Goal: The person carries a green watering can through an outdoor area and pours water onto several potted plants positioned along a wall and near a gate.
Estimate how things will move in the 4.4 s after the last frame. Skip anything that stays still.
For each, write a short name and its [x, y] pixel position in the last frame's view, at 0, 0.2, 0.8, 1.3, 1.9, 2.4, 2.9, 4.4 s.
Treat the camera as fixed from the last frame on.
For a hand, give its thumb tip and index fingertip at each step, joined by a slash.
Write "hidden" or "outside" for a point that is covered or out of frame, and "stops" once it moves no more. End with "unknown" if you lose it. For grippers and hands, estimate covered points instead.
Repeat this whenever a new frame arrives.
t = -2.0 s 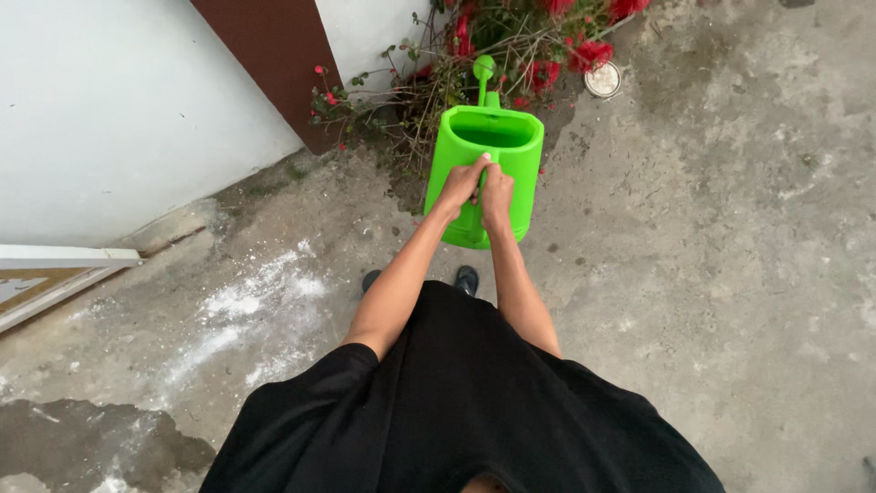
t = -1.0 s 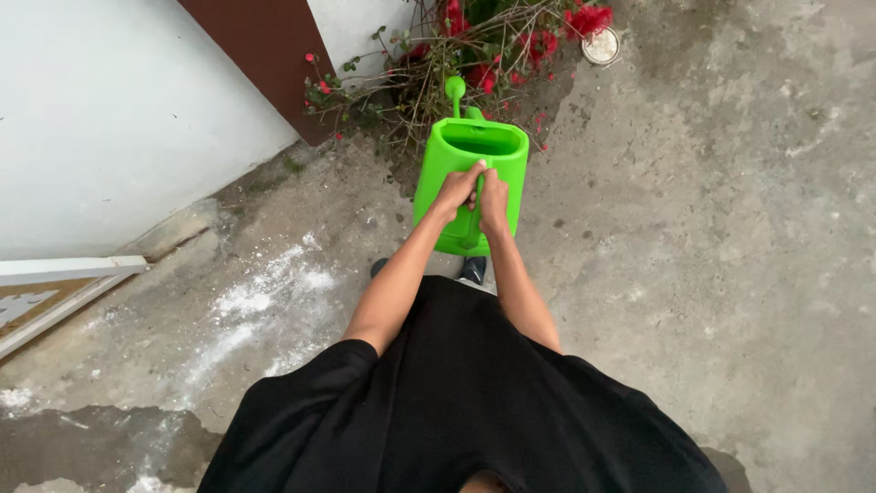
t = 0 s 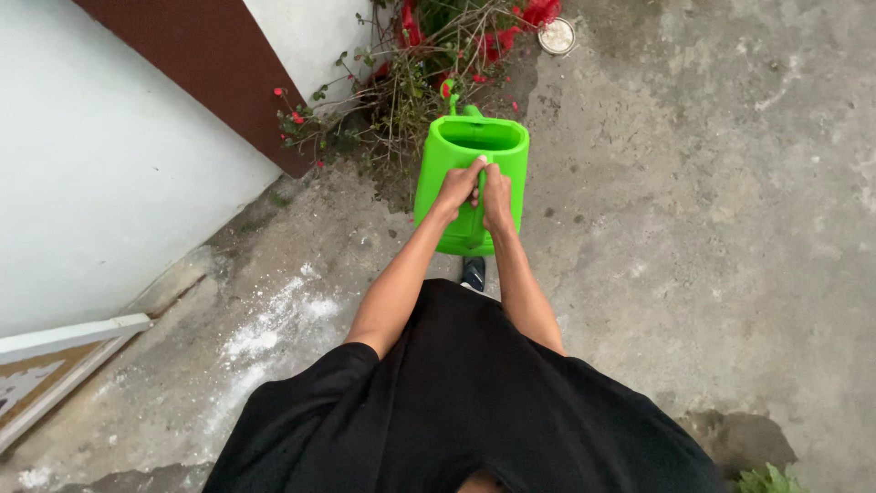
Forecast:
green watering can: [474, 175] [471, 154] [456, 182] [443, 172] [419, 192] [395, 197] [389, 190] [403, 199]
left hand: [481, 160]/[484, 179] [480, 145]/[483, 170] [464, 170]/[468, 190] [450, 163]/[455, 184] [425, 186]/[428, 211] [390, 193]/[398, 218] [387, 185]/[395, 212] [410, 199]/[422, 217]
right hand: [491, 165]/[477, 180] [491, 151]/[476, 167] [472, 173]/[462, 190] [461, 168]/[448, 187] [439, 191]/[424, 206] [401, 198]/[392, 215] [401, 191]/[390, 207] [423, 204]/[411, 216]

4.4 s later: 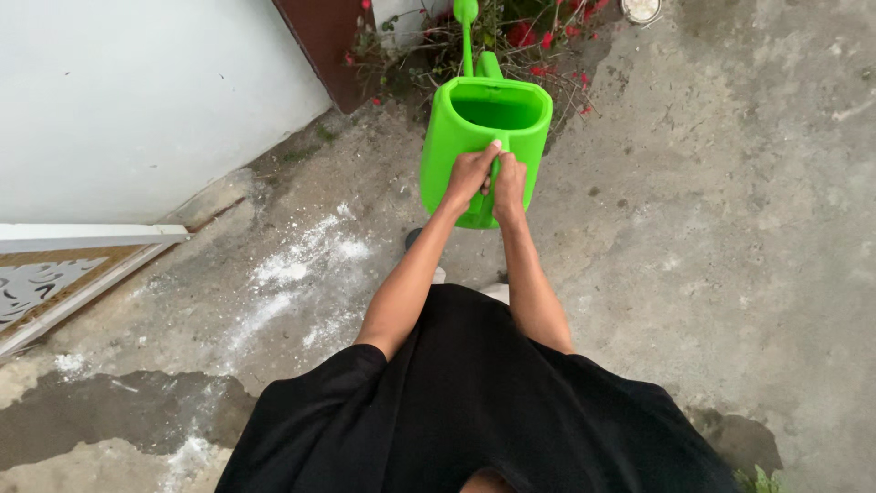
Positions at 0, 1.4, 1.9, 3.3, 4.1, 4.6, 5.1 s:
green watering can: [486, 144] [723, 161] [754, 38] outside outside outside outside
left hand: [495, 144]/[501, 166] [736, 152]/[720, 176] [773, 29]/[753, 60] outside outside outside outside
right hand: [506, 153]/[489, 164] [746, 163]/[720, 175] [778, 43]/[756, 60] outside outside outside outside

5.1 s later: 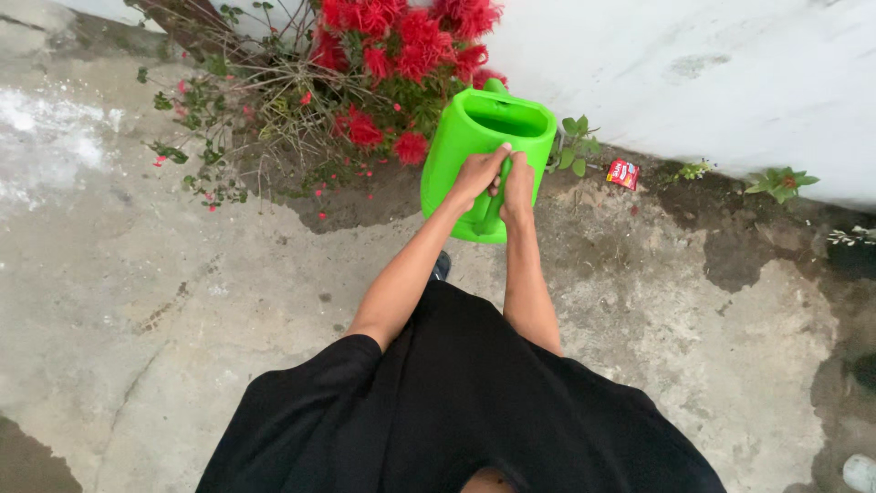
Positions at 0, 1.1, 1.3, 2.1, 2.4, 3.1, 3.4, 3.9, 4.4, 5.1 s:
green watering can: [489, 159] [430, 239] [424, 241] [450, 197] [448, 200] [431, 244] [458, 266] [577, 313] [643, 316] [763, 244]
left hand: [505, 146]/[501, 172] [435, 227]/[432, 253] [427, 223]/[429, 247] [461, 179]/[457, 206] [453, 177]/[452, 204] [443, 220]/[442, 243] [476, 255]/[467, 277] [591, 311]/[575, 327] [648, 307]/[637, 327] [769, 246]/[747, 260]
right hand: [515, 151]/[500, 166] [443, 231]/[429, 247] [436, 229]/[424, 243] [468, 182]/[456, 199] [463, 183]/[451, 200] [453, 226]/[441, 242] [483, 262]/[468, 275] [594, 319]/[574, 326] [656, 317]/[635, 327] [779, 255]/[758, 261]

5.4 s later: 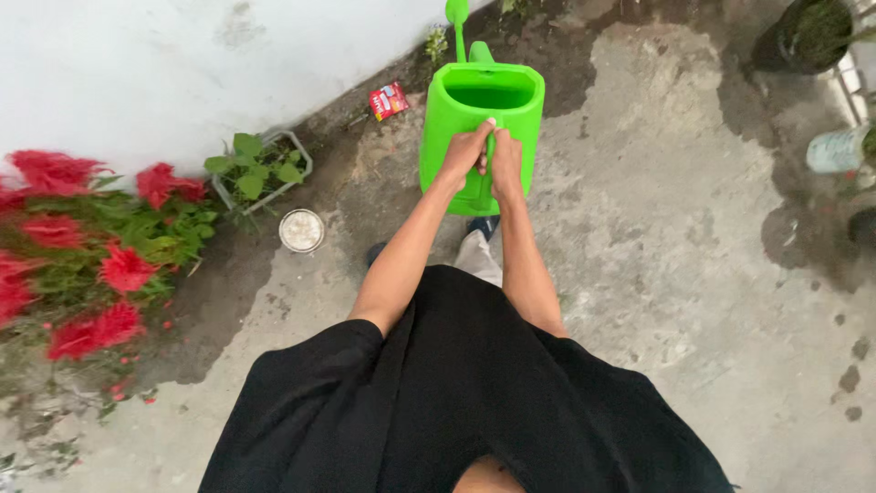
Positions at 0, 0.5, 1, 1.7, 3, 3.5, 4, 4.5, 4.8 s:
green watering can: [482, 131] [571, 56] outside outside outside outside outside outside outside
left hand: [490, 127]/[484, 155] [572, 40]/[567, 69] outside outside outside outside outside outside outside
right hand: [498, 136]/[485, 154] [583, 46]/[570, 67] outside outside outside outside outside outside outside

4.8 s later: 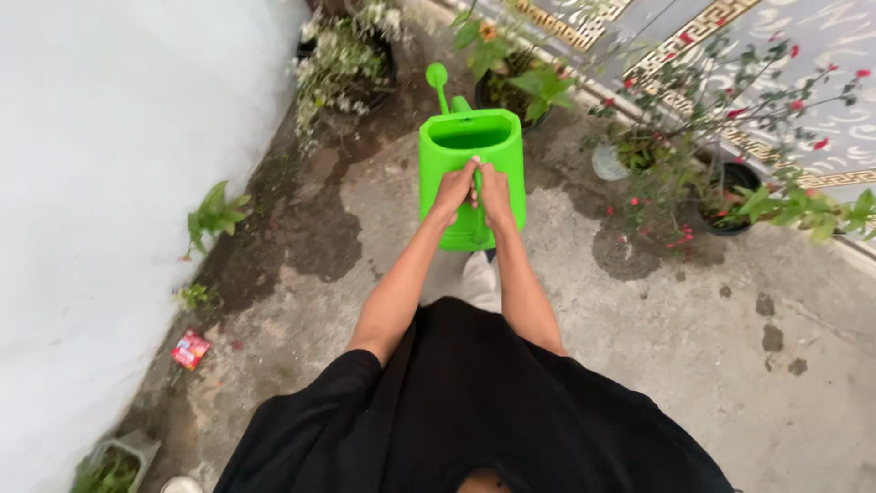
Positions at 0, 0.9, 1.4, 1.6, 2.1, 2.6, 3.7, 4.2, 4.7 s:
green watering can: [472, 171] [558, 158] [595, 156] [603, 147] [599, 111] [634, 117] [519, 97] [634, 165] [623, 262]
left hand: [473, 158]/[471, 183] [563, 142]/[558, 166] [612, 146]/[601, 172] [620, 139]/[608, 165] [626, 106]/[613, 137] [651, 106]/[628, 133] [536, 80]/[527, 110] [631, 161]/[621, 188] [639, 247]/[627, 271]
right hand: [482, 165]/[471, 183] [572, 145]/[559, 163] [619, 153]/[601, 168] [626, 148]/[609, 162] [632, 116]/[613, 132] [657, 113]/[632, 124] [547, 87]/[530, 104] [644, 170]/[623, 188] [652, 255]/[633, 270]

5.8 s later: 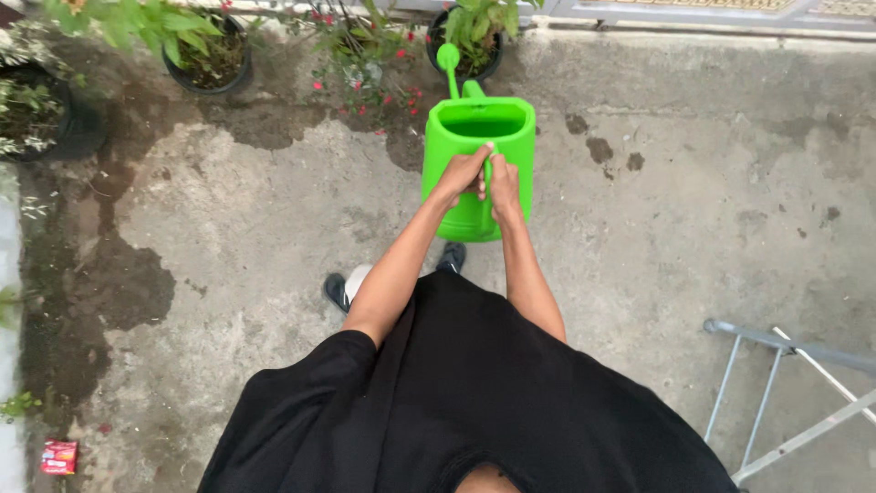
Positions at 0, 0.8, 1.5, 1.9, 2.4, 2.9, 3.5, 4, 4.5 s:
green watering can: [479, 160] [523, 96] [542, 42] [497, 12] [501, 5] outside outside outside [523, 11]
left hand: [487, 146]/[481, 175] [536, 80]/[526, 108] [537, 24]/[548, 52] outside/[517, 22] outside/[507, 10] outside outside outside outside/[532, 10]
right hand: [495, 153]/[482, 174] [542, 88]/[527, 104] [550, 25]/[547, 49] outside/[514, 20] outside/[502, 1] outside outside outside outside/[532, 6]

